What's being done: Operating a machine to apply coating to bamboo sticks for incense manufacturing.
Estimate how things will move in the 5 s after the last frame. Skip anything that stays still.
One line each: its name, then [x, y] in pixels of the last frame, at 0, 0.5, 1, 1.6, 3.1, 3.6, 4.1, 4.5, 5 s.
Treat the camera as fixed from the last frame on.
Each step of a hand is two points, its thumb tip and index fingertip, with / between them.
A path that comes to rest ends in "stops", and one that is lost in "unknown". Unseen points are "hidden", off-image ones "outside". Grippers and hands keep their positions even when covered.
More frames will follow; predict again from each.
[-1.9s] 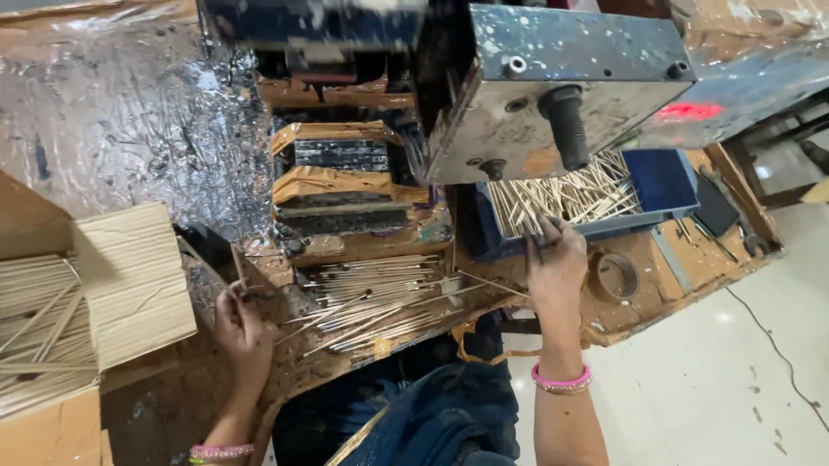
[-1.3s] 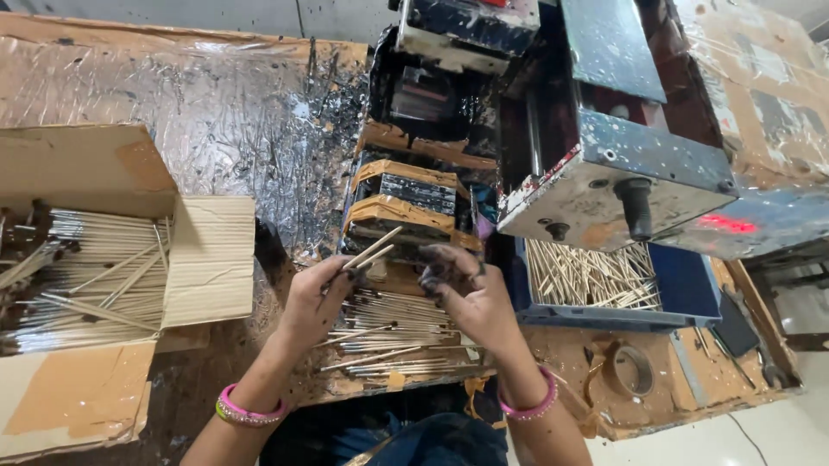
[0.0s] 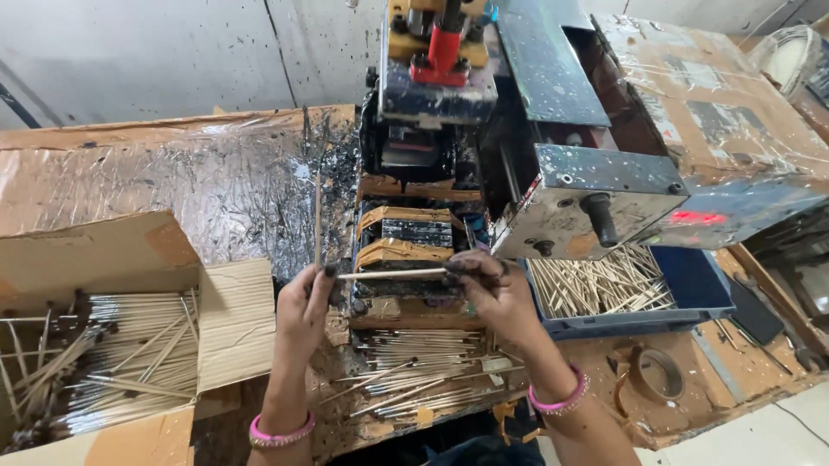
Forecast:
bundle of wooden sticks: hidden hidden hidden hidden hidden [129, 305] [56, 302] [21, 259] [284, 374]
thin wooden stick: [392, 273] [394, 228] [394, 223] [505, 271] hidden hidden hidden hidden hidden
thin wooden stick: [317, 220] [322, 172] [321, 169] [300, 232] [386, 194] hidden hidden hidden hidden
left hand: [325, 274]/[334, 291] [330, 216]/[340, 237] [335, 214]/[342, 233] [289, 275]/[306, 271] [338, 180]/[338, 198] [161, 363]/[151, 345] [131, 294]/[122, 301] [53, 265]/[31, 252] [306, 386]/[287, 364]
right hand: [461, 275]/[454, 267] [463, 250]/[443, 227] [463, 252]/[448, 227] [509, 288]/[512, 283] [444, 214]/[446, 208] unknown

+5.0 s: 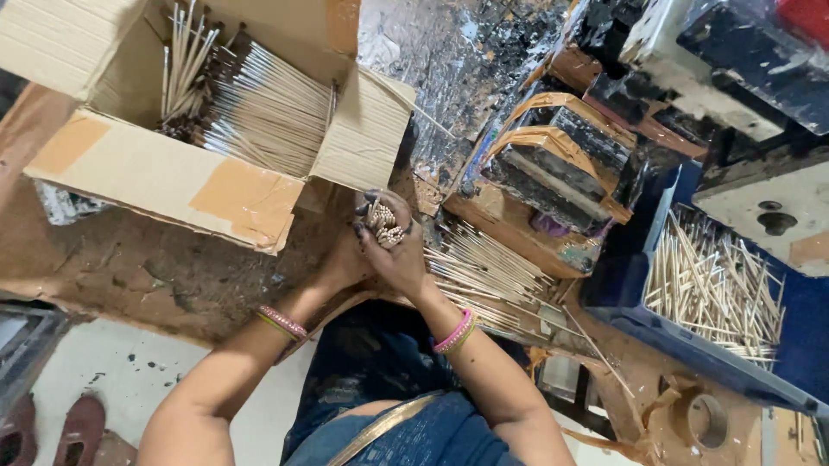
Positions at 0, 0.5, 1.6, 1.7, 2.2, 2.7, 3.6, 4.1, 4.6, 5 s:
bundle of wooden sticks: [383, 224] [397, 242] [351, 246] [335, 238] [384, 153] [430, 80] [417, 114] [462, 76] [488, 69] [496, 62]
thin wooden stick: hidden hidden hidden hidden [498, 230] [531, 164] [511, 159] [548, 168] [556, 167] hidden
left hand: [389, 246]/[385, 218] [391, 262]/[393, 239] [378, 276]/[387, 261] [381, 256]/[375, 239] [443, 213]/[441, 193] [474, 142]/[472, 137] [468, 168]/[456, 156] [495, 135]/[489, 133] [500, 138]/[497, 130] [502, 132]/[504, 122]
right hand: [363, 231]/[378, 193] [373, 244]/[379, 220] [427, 187]/[435, 163] [439, 177]/[433, 161] [559, 268]/[558, 242] [588, 208]/[573, 181] [592, 243]/[595, 239] [595, 219]/[595, 192] [600, 226]/[606, 196] [600, 236]/[607, 220]

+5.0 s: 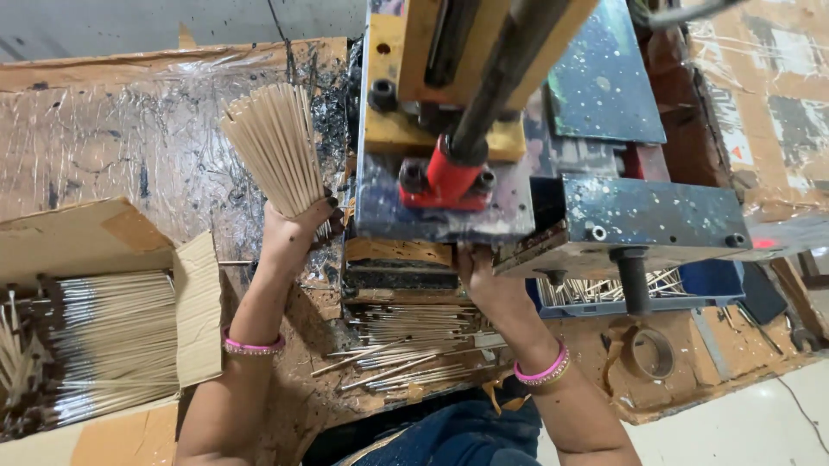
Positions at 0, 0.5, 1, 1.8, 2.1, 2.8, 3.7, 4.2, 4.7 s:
bundle of wooden sticks: [277, 149] [245, 186] [433, 340] [308, 318] [230, 378] [354, 305] [304, 144] [241, 156] [386, 306]
thin wooden stick: hidden hidden hidden hidden hidden [408, 323] [374, 206] [443, 236] hidden
left hand: [326, 205]/[323, 195] [290, 232]/[300, 226] [407, 372]/[418, 346] [316, 384]/[322, 349] [181, 383]/[173, 354] [360, 357]/[375, 328] [353, 200]/[346, 178] [317, 226]/[317, 214] [381, 358]/[387, 339]
right hand: [470, 244]/[468, 229] [481, 251]/[478, 231] [499, 321]/[495, 305] [373, 300]/[368, 295] [246, 388]/[233, 367] [464, 298]/[455, 295] [471, 256]/[474, 244] [492, 268]/[500, 273] [482, 313]/[473, 294]

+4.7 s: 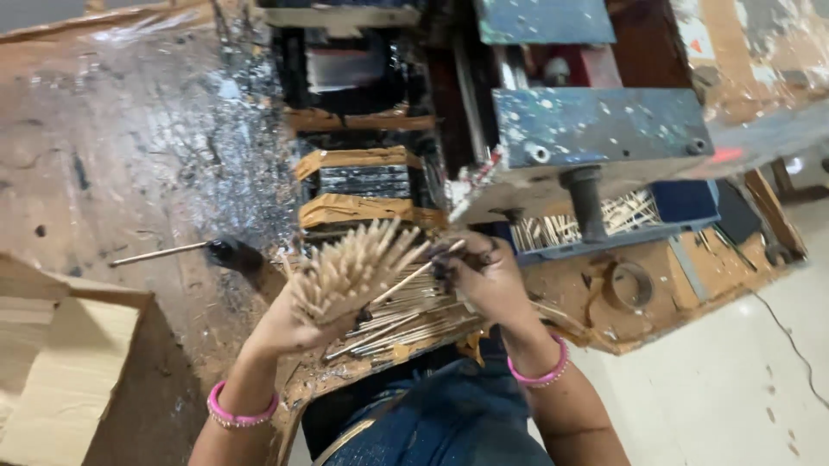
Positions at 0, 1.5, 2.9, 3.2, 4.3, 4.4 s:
bundle of wooden sticks: [352, 272] [163, 268] [218, 123] [187, 219] [217, 124] [222, 123]
left hand: [353, 324]/[356, 305] [251, 278]/[246, 272] [293, 180]/[277, 165] [269, 238]/[258, 242] [293, 179]/[283, 169] [299, 179]/[289, 170]
right hand: [445, 267]/[436, 250] [542, 240]/[547, 234] [437, 178]/[437, 146] [495, 233]/[500, 245] [451, 204]/[441, 189] [454, 210]/[448, 191]

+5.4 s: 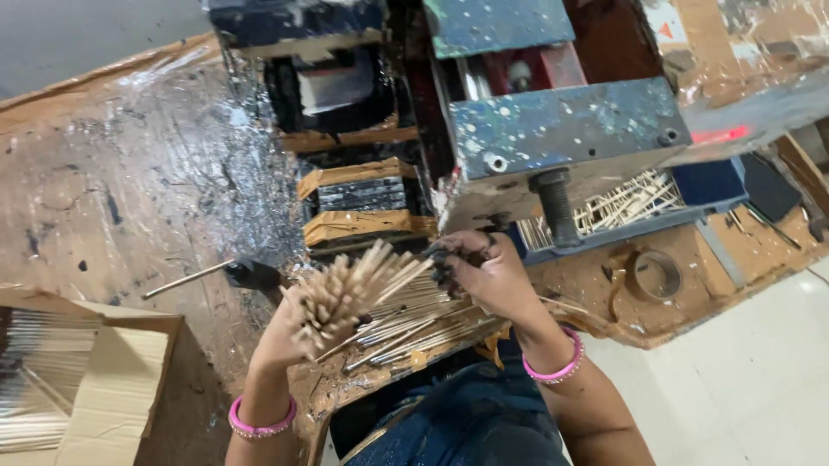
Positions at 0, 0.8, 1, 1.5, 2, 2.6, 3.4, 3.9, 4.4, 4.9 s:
bundle of wooden sticks: [347, 295] [222, 145] [217, 158] [181, 289] [209, 199] [217, 138] [219, 298] [169, 179] [212, 149] [174, 230]
thin wooden stick: hidden hidden hidden [269, 244] [349, 238] hidden hidden hidden hidden hidden
thin wooden stick: hidden hidden hidden hidden hidden hidden [309, 258] [324, 212] hidden hidden
left hand: [350, 330]/[360, 307] [288, 199]/[279, 183] [276, 197]/[270, 187] [238, 312]/[258, 287] [278, 258]/[269, 232] [289, 194]/[276, 183] [292, 296]/[293, 299] [265, 222]/[255, 211] [284, 190]/[274, 185] [264, 233]/[263, 231]
right hand: [444, 264]/[434, 253] [434, 220]/[428, 196] [415, 206]/[410, 176] [544, 240]/[551, 227] [414, 240]/[404, 228] [436, 213]/[429, 191] [524, 246]/[538, 253] [394, 233]/[376, 221] [429, 225]/[425, 207] [436, 222]/[447, 219]

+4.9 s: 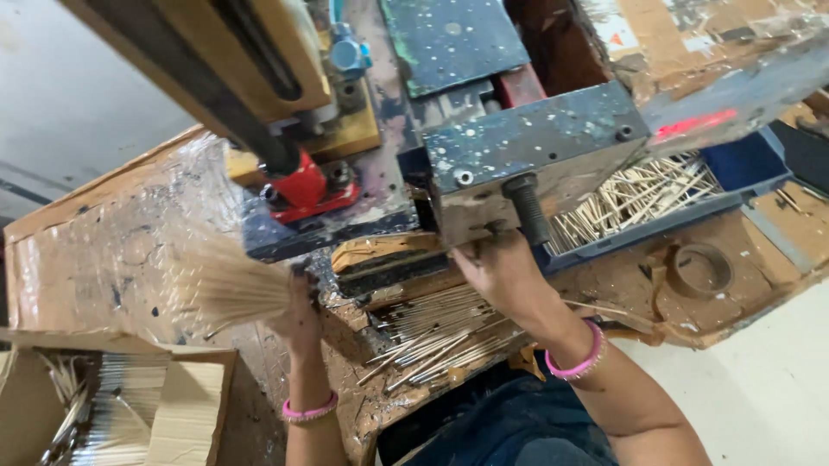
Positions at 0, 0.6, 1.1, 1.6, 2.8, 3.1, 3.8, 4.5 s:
bundle of wooden sticks: [223, 285] [268, 295] [237, 205] [228, 218] [303, 348] [340, 344] [262, 298] [248, 210]
thin wooden stick: hidden [390, 285] [365, 213] hidden hidden hidden hidden hidden
thin wooden stick: hidden hidden hidden hidden hidden hidden [371, 301] [365, 214]
left hand: [299, 276]/[298, 274] [327, 319]/[316, 316] [306, 235]/[290, 220] [297, 237]/[287, 232] [355, 335]/[355, 325] [366, 349]/[361, 337] [322, 324]/[318, 307] [310, 233]/[312, 237]
right hand: [449, 243]/[459, 239] [446, 266]/[437, 258] [433, 222]/[428, 201] [432, 199]/[433, 184] [419, 307]/[401, 279] [440, 322]/[426, 309] [427, 291]/[419, 276] [442, 223]/[412, 195]

